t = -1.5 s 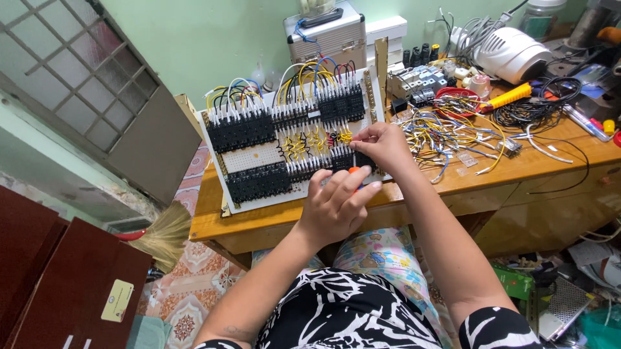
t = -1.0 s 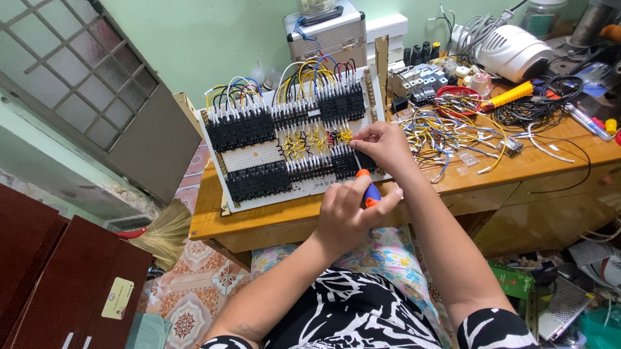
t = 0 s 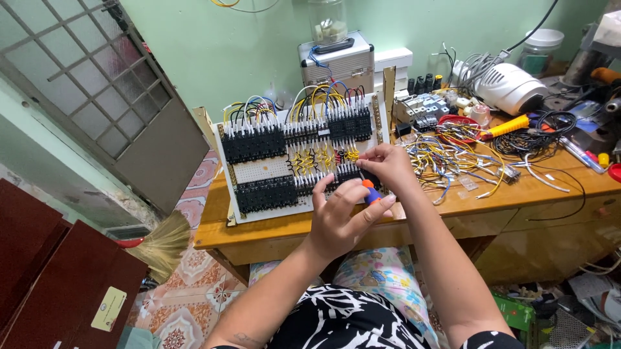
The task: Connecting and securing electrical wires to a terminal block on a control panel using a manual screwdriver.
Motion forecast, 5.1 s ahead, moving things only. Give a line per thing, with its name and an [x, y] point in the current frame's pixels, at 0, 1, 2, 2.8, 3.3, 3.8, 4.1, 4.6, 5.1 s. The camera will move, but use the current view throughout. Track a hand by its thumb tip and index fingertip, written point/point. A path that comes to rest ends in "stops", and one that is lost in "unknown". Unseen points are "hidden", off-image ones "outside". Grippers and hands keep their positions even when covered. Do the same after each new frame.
orange and blue screwdriver: [370, 190] [361, 191] [362, 183] [366, 186] [356, 147] hidden hidden hidden hidden
left hand: [385, 209]/[394, 200] [376, 202]/[369, 206] [375, 199]/[370, 193] [378, 200]/[378, 194] [347, 156]/[355, 152] [345, 149]/[353, 149] [343, 145]/[352, 146] [386, 135]/[394, 135] [368, 132]/[374, 115]
right hand: [356, 164]/[358, 156] [358, 165]/[359, 159] [358, 166]/[359, 161] [356, 164]/[356, 157] [399, 156]/[402, 152] [368, 185]/[391, 158] [364, 188]/[392, 155] [363, 189]/[387, 158] [360, 189]/[385, 155]

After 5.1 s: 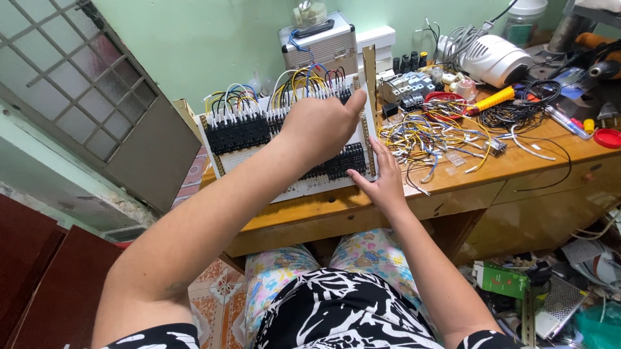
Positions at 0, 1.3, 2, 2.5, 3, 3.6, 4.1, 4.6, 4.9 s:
orange and blue screwdriver: hidden [351, 114] [335, 193] stops
left hand: [349, 116]/[354, 98] [353, 114]/[355, 94] [351, 207]/[340, 200] [351, 206]/[341, 198] [348, 205]/[339, 199] [350, 206]/[340, 199] [351, 207]/[341, 200] stops
right hand: [347, 174]/[370, 138] [346, 175]/[369, 139] [347, 175]/[353, 149] [347, 174]/[354, 143] [345, 175]/[355, 145] [345, 175]/[362, 140] [344, 176]/[358, 145] stops

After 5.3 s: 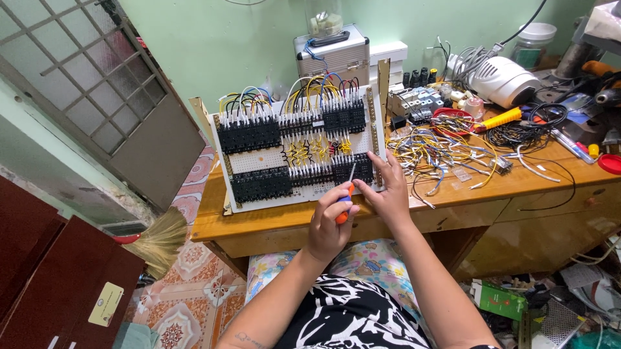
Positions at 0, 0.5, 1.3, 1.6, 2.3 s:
left hand: [361, 210]/[352, 203] [365, 206]/[357, 198] [374, 177]/[386, 149] [377, 179]/[384, 144] [386, 171]/[376, 148]
right hand: [353, 183]/[369, 153] [354, 183]/[369, 154] [373, 173]/[370, 154] [374, 176]/[373, 158] [365, 185]/[375, 160]

